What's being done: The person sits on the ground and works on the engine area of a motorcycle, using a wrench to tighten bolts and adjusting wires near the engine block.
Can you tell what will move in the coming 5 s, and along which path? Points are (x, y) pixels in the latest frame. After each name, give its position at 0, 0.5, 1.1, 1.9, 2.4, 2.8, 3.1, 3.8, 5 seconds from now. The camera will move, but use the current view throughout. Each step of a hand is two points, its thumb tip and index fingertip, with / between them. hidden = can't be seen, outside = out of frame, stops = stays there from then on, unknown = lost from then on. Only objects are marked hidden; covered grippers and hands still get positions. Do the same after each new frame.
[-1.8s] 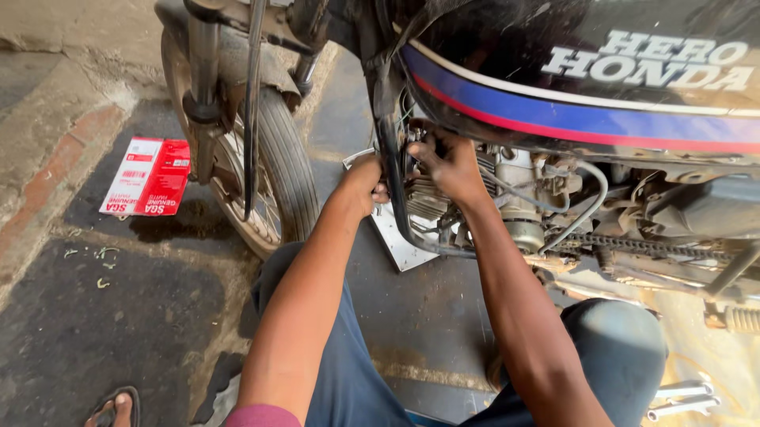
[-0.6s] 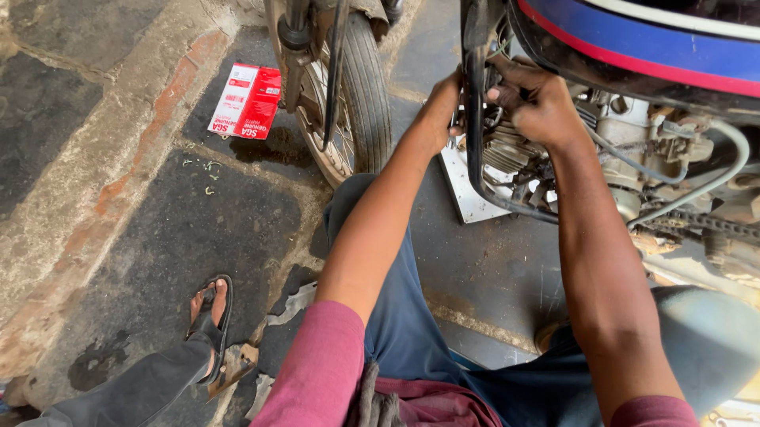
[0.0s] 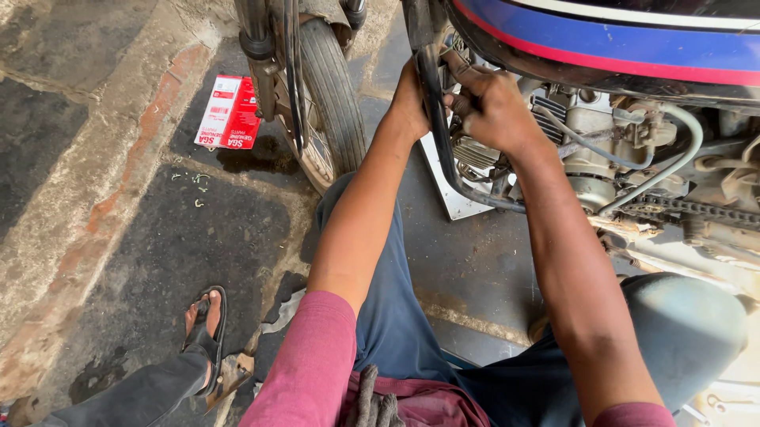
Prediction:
left hand: (424, 39)/(445, 56) (421, 35)/(453, 45) (427, 41)/(456, 66) (423, 40)/(434, 53) (435, 48)/(454, 61) (423, 42)/(450, 62) (448, 45)/(466, 47) (431, 54)/(446, 60) (436, 72)/(450, 94)
right hand: (454, 102)/(450, 62) (482, 144)/(479, 93) (488, 138)/(488, 123) (472, 94)/(475, 81) (506, 113)/(488, 93) (470, 102)/(476, 91) (457, 87)/(468, 73) (457, 86)/(469, 74) (469, 87)/(466, 82)

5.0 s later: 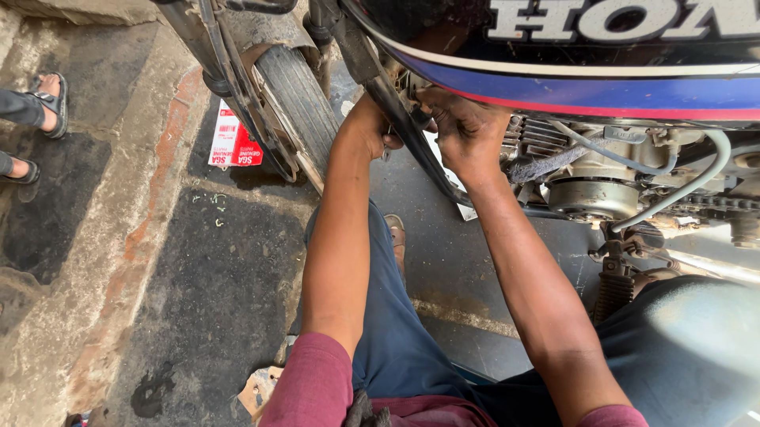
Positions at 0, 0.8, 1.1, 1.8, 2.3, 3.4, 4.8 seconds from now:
small steel open-ended wrench: hidden hidden hidden (381, 137) hidden (353, 154) hidden
left hand: (401, 76)/(422, 99) (390, 58)/(420, 70) (389, 58)/(414, 76) (387, 105)/(382, 87) (371, 61)/(374, 61) (372, 111)/(374, 95) (451, 102)/(452, 110)
right hand: (430, 100)/(424, 96) (424, 113)/(423, 99) (419, 117)/(418, 100) (425, 122)/(420, 99) (429, 124)/(421, 101) (418, 124)/(415, 104) (427, 122)/(437, 115)

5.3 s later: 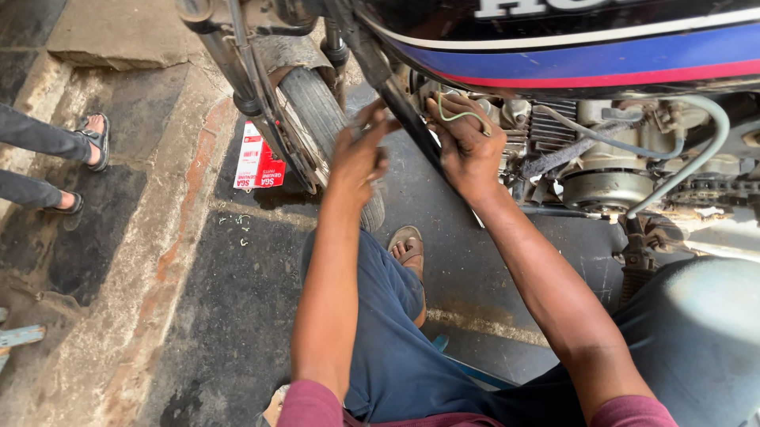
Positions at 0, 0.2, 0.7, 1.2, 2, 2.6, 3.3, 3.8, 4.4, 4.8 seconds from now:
small steel open-ended wrench: hidden (397, 156) hidden hidden hidden (454, 152) hidden hidden hidden hidden
left hand: (382, 118)/(382, 105) (397, 94)/(411, 109) (397, 66)/(424, 70) (397, 71)/(414, 78) (414, 71)/(423, 90) (402, 86)/(423, 96) (415, 52)/(450, 76) (425, 45)/(455, 60) (411, 44)/(444, 67) (420, 48)/(439, 56)
right hand: (431, 118)/(431, 100) (430, 120)/(429, 101) (441, 123)/(429, 104) (452, 134)/(431, 105) (454, 134)/(435, 108) (435, 118)/(433, 100) (444, 103)/(438, 99) (434, 103)/(450, 111) (429, 97)/(438, 105) (425, 100)/(440, 106)

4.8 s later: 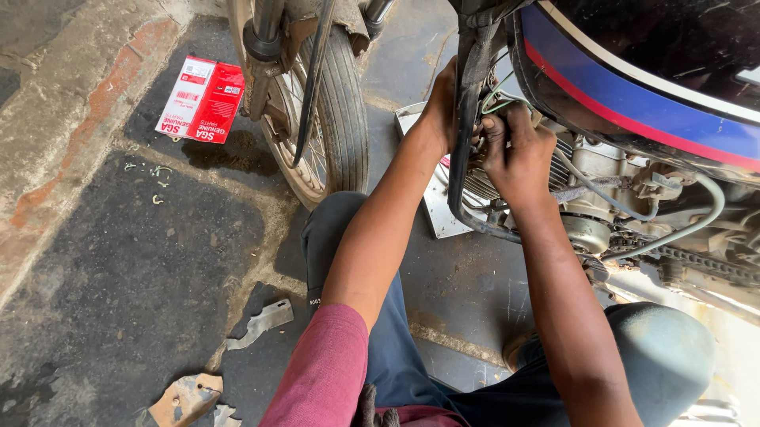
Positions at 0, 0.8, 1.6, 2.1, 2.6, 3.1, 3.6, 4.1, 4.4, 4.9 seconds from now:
left hand: (467, 53)/(485, 70) (467, 58)/(484, 74) (468, 63)/(482, 75) (466, 59)/(473, 77) (466, 60)/(474, 80) (466, 62)/(479, 80) (466, 56)/(474, 81) (466, 55)/(477, 79) (467, 59)/(477, 85) (468, 57)/(478, 85)
right hand: (487, 114)/(499, 123) (490, 116)/(501, 120) (487, 114)/(501, 123) (502, 103)/(504, 123) (494, 107)/(500, 121) (491, 103)/(498, 116) (502, 107)/(495, 130) (502, 103)/(505, 122) (495, 104)/(501, 127) (495, 110)/(503, 119)

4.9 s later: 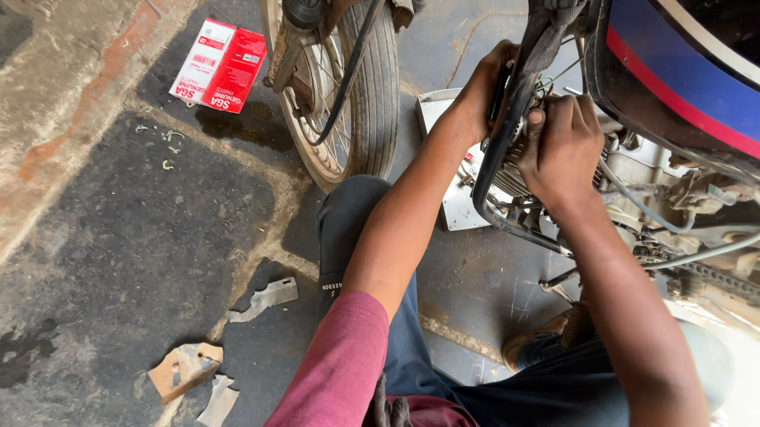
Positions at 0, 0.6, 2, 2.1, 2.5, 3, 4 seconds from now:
left hand: (516, 47)/(524, 78) (516, 45)/(524, 72) (515, 46)/(522, 71) (518, 47)/(521, 73) (513, 48)/(521, 72) (509, 47)/(525, 86) (507, 172)/(524, 147)
right hand: (543, 107)/(548, 117) (545, 86)/(546, 104) (549, 99)/(547, 118) (540, 96)/(548, 108) (537, 98)/(549, 116) (576, 123)/(553, 155) (489, 201)/(482, 186)

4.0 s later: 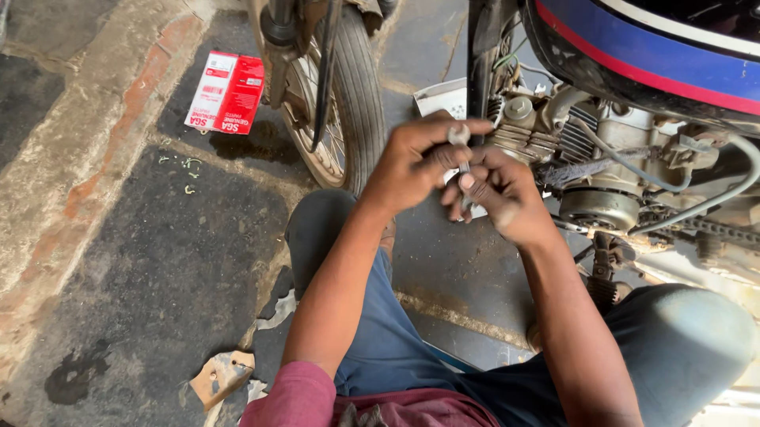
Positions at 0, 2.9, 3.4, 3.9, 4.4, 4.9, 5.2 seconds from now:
small steel open-ended wrench: (463, 166) (500, 106) (506, 99) (504, 96) hidden hidden hidden
right hand: (466, 179)/(459, 166) (495, 122)/(505, 101) (497, 121)/(507, 99) (505, 109)/(506, 101) (503, 101)/(505, 98) (503, 102)/(503, 109) (514, 108)/(508, 126)

